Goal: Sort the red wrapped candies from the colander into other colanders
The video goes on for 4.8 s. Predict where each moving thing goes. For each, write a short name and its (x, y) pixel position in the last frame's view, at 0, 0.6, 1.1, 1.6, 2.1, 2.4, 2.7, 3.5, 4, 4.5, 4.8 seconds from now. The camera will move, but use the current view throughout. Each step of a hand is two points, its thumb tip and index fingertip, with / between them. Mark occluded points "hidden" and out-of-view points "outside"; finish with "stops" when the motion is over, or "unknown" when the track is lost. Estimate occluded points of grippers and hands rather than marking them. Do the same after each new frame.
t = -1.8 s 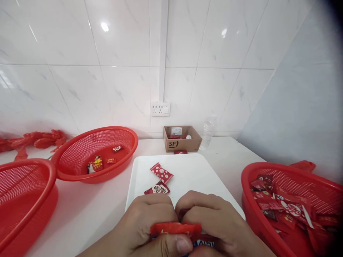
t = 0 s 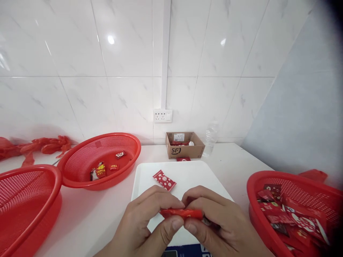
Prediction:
orange-red candy with gold lettering: (182, 213) (181, 212) (179, 209) (179, 213) (181, 213) (179, 212) (181, 212) (177, 209) (175, 208) (173, 221) (173, 221)
dark red sweet sugar candy: hidden hidden (210, 218) (211, 218) (212, 218) (213, 216) (205, 208) (181, 196) (184, 191) (183, 201) (186, 200)
left hand: (179, 218)/(187, 211) (179, 216)/(186, 210) (175, 212)/(184, 206) (181, 215)/(185, 210) (180, 212)/(182, 218) (181, 211)/(179, 219) (171, 206)/(172, 210) (183, 244)/(185, 219) (184, 240)/(180, 222) (186, 206)/(189, 203) (185, 205)/(180, 220)
right hand: (183, 215)/(184, 230) (184, 211)/(181, 218) (185, 207)/(184, 221) (185, 209)/(181, 217) (188, 209)/(184, 217) (190, 206)/(188, 214) (185, 199)/(186, 214) (184, 195)/(177, 202) (184, 192)/(168, 175) (188, 199)/(177, 178) (186, 201)/(182, 175)

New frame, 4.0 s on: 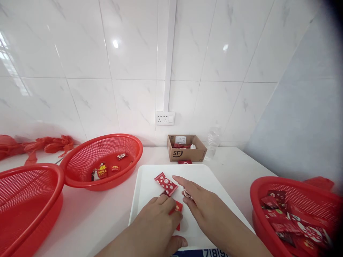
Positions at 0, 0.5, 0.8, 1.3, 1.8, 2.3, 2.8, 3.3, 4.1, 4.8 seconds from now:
orange-red candy with gold lettering: (177, 211) (177, 223) stops
dark red sweet sugar candy: (187, 194) (187, 203) (189, 203) (194, 211) (194, 217) (189, 202) (189, 206) (190, 205) (189, 207) (186, 204)
left hand: (186, 245)/(182, 226) (189, 209)/(192, 207) (189, 207)/(183, 222) (189, 218)/(174, 230) (202, 239)/(183, 242) (177, 199)/(175, 220) (176, 202)/(175, 223) (182, 208)/(187, 224) (181, 205)/(183, 235) (168, 196)/(176, 193)
right hand: (186, 194)/(171, 177) (192, 202)/(181, 179) (190, 203)/(186, 177) (189, 233)/(182, 231) (191, 221)/(188, 229) (190, 202)/(191, 219) (189, 204)/(187, 218) (191, 205)/(181, 216) (191, 212)/(179, 224) (202, 199)/(182, 190)

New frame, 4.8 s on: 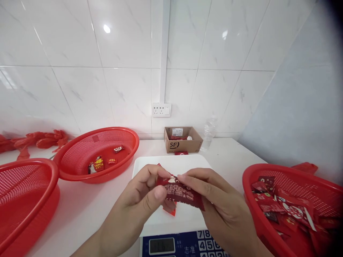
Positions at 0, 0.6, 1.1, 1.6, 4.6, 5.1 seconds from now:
orange-red candy with gold lettering: (170, 207) (170, 207) (170, 207) (173, 199) (166, 207) (166, 207)
red candy with white dots: (160, 169) (160, 169) (160, 169) (165, 174) (164, 179) (164, 179)
dark red candy with white label: (155, 198) (155, 198) (162, 192) (163, 190) (159, 185) (159, 185)
dark red sweet sugar candy: (180, 191) (183, 176) (179, 183) (177, 186) (179, 182) (179, 182)
left hand: (162, 185)/(170, 182) (161, 181)/(162, 169) (158, 197)/(158, 202) (172, 204)/(169, 177) unknown
right hand: (196, 186)/(176, 179) (190, 173)/(182, 165) (191, 189)/(183, 198) (176, 201)/(166, 183) (307, 230)/(302, 217) (295, 220)/(293, 209)

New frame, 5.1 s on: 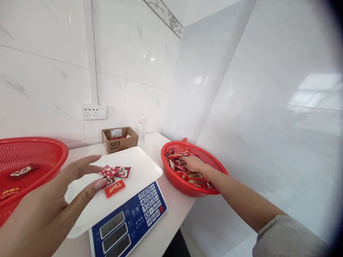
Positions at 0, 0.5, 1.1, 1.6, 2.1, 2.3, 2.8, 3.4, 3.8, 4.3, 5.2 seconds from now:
orange-red candy with gold lettering: (115, 188) (115, 188) (115, 188) (115, 188) (115, 188) (115, 188) (115, 188) (110, 193) (106, 190) (116, 183) (129, 179)
red candy with white dots: (109, 171) (109, 171) (109, 171) (109, 171) (109, 171) (109, 171) (109, 171) (110, 173) (109, 169) (113, 168) (123, 164)
maroon candy with white label: hidden (173, 154) (126, 175) (115, 174) (120, 176) (118, 183) (121, 181) (118, 182) (122, 180) (125, 177) (128, 169)
right hand: (181, 165)/(180, 161) (175, 154)/(172, 157) (125, 182)/(130, 191) (116, 181)/(117, 185) (120, 175)/(129, 184) (126, 175)/(130, 179) (120, 187)/(119, 180) (104, 199)/(108, 169) (99, 189)/(99, 173) (169, 143)/(168, 131) (186, 131)/(188, 121)

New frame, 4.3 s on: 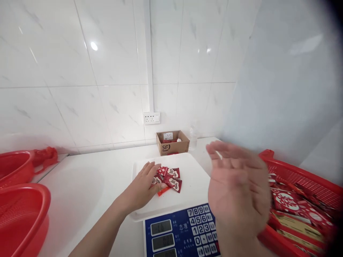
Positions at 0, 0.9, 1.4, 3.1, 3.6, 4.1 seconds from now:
orange-red candy with gold lettering: (163, 191) (180, 189) hidden hidden hidden (119, 211)
red candy with white dots: (162, 172) (172, 169) hidden hidden hidden hidden
dark red candy with white label: (156, 181) (165, 182) hidden hidden hidden hidden
maroon candy with white label: (174, 184) (177, 175) (173, 176) (36, 184) hidden hidden
left hand: (164, 182)/(160, 165) (179, 185)/(170, 164) (178, 182)/(175, 173) (38, 172)/(34, 170) unknown
right hand: (234, 168)/(232, 149) (273, 148)/(281, 132) (264, 147)/(267, 133) unknown

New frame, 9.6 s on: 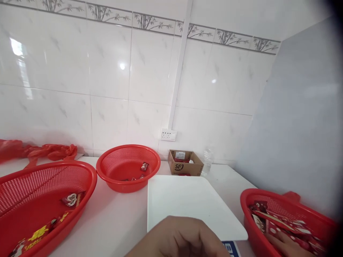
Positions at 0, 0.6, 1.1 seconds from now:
large red and cream packet: hidden (288, 229) (266, 208)

